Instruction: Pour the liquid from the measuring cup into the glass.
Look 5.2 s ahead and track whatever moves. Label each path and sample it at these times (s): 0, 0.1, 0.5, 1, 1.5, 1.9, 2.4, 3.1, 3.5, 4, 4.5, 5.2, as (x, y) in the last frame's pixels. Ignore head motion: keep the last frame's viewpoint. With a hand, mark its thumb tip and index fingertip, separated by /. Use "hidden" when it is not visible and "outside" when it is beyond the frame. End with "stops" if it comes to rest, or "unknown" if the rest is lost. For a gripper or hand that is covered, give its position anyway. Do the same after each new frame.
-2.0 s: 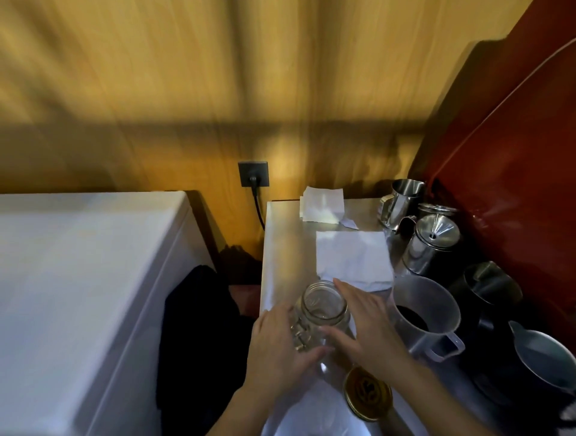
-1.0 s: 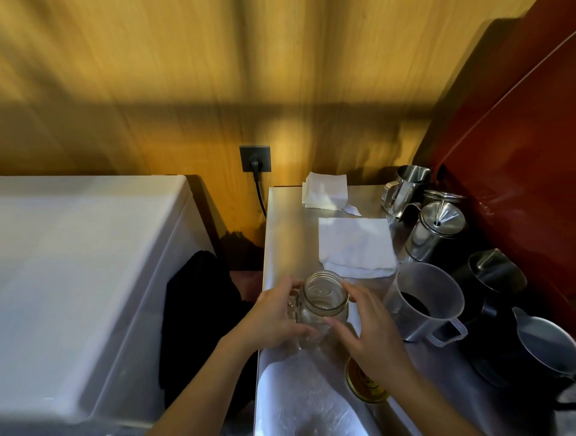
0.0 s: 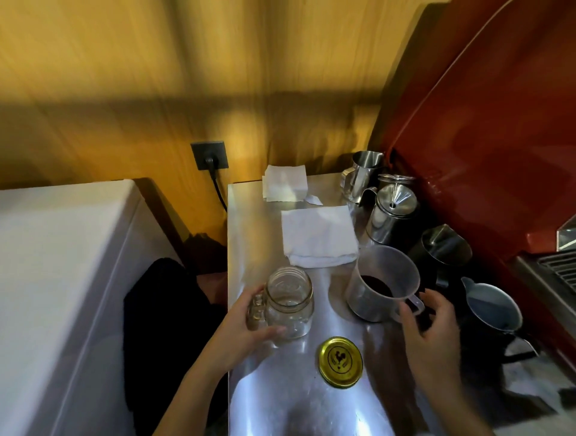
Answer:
clear plastic measuring cup: (382, 283) (382, 283) (380, 282) (377, 272) (359, 262) (341, 253) (334, 252) (315, 258) (307, 258) (300, 257) (294, 256) (294, 254)
left hand: (285, 332)/(273, 288) (286, 333)/(274, 288) (284, 335)/(260, 278) (253, 301)/(256, 288) (259, 295)/(265, 306) (259, 299)/(267, 310) (262, 302)/(270, 309) stops
right hand: (399, 304)/(414, 290) (396, 306)/(404, 296) (403, 303)/(399, 304) (414, 270)/(408, 273) (403, 254)/(394, 250) (372, 235)/(369, 221) (338, 228)/(335, 219) (303, 231)/(313, 227) (291, 239)/(298, 232) (283, 240)/(299, 236) (277, 245)/(294, 243) (278, 248)/(297, 246)

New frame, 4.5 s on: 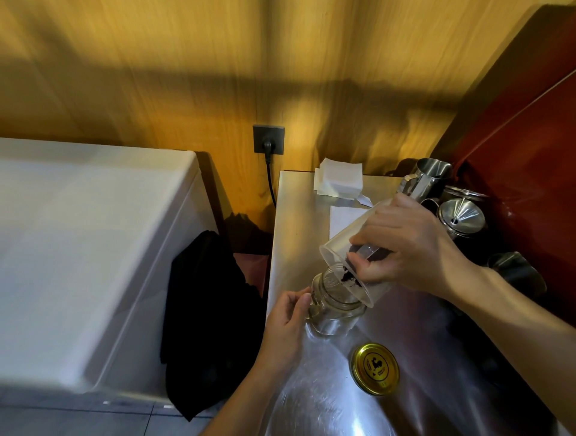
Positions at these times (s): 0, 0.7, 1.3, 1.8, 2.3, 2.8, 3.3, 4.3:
clear plastic measuring cup: (369, 253) (368, 252) (368, 247) (369, 245) stops

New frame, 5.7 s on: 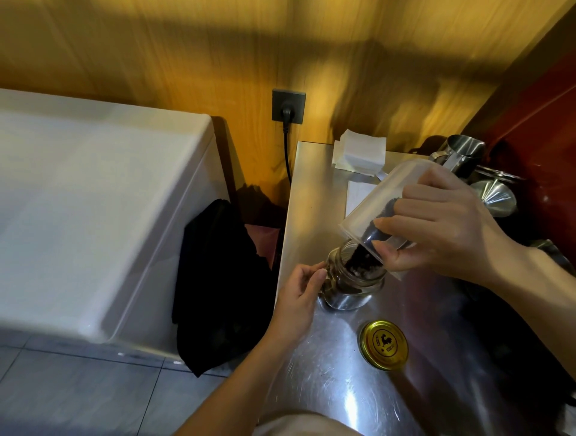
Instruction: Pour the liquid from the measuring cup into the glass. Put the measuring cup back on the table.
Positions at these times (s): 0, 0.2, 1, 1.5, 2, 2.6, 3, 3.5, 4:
clear plastic measuring cup: (392, 214) (392, 216) (393, 222) (395, 224) (404, 228) (415, 232) (422, 235) (457, 258) (462, 287)
right hand: (373, 222)/(393, 225) (372, 225)/(394, 228) (370, 241)/(385, 233) (367, 253)/(381, 244) unknown

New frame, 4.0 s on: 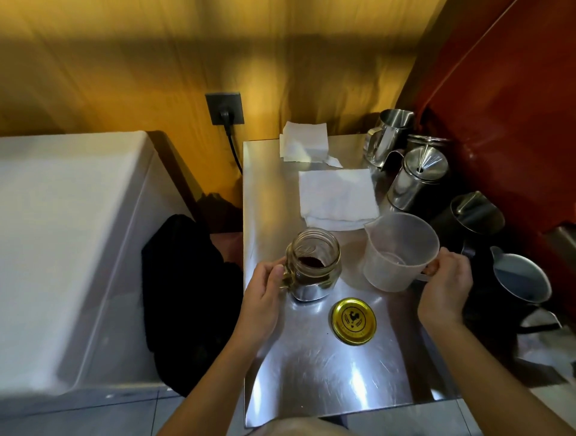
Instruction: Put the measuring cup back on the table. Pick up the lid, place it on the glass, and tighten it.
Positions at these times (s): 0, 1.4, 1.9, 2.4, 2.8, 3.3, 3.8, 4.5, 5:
clear plastic measuring cup: (399, 252) (388, 259) stops
gold metal jar lid: (353, 321) (355, 320) (350, 238) (319, 246) (318, 247) (321, 245) (321, 247) (316, 253) (317, 252)
left hand: (281, 264)/(288, 267) (279, 265)/(285, 270) (283, 264)/(287, 270) (288, 267)/(283, 264) (332, 282)/(291, 240) (326, 287)/(301, 247) stops
right hand: (441, 254)/(436, 259) (334, 339)/(351, 298) (328, 261)/(354, 218) (309, 273)/(307, 228) (307, 273)/(305, 230) (315, 271)/(304, 228) (321, 268)/(293, 231) (311, 279)/(297, 237) (299, 268)/(303, 226)

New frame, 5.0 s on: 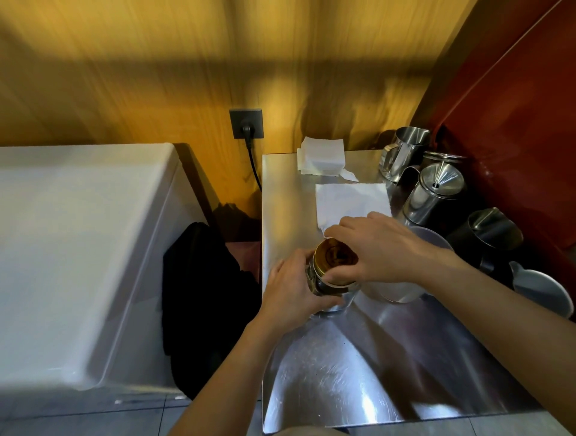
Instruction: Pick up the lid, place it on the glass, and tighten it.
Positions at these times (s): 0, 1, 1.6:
right hand: (321, 275)/(324, 236) (328, 292)/(315, 240) (316, 284)/(313, 258)

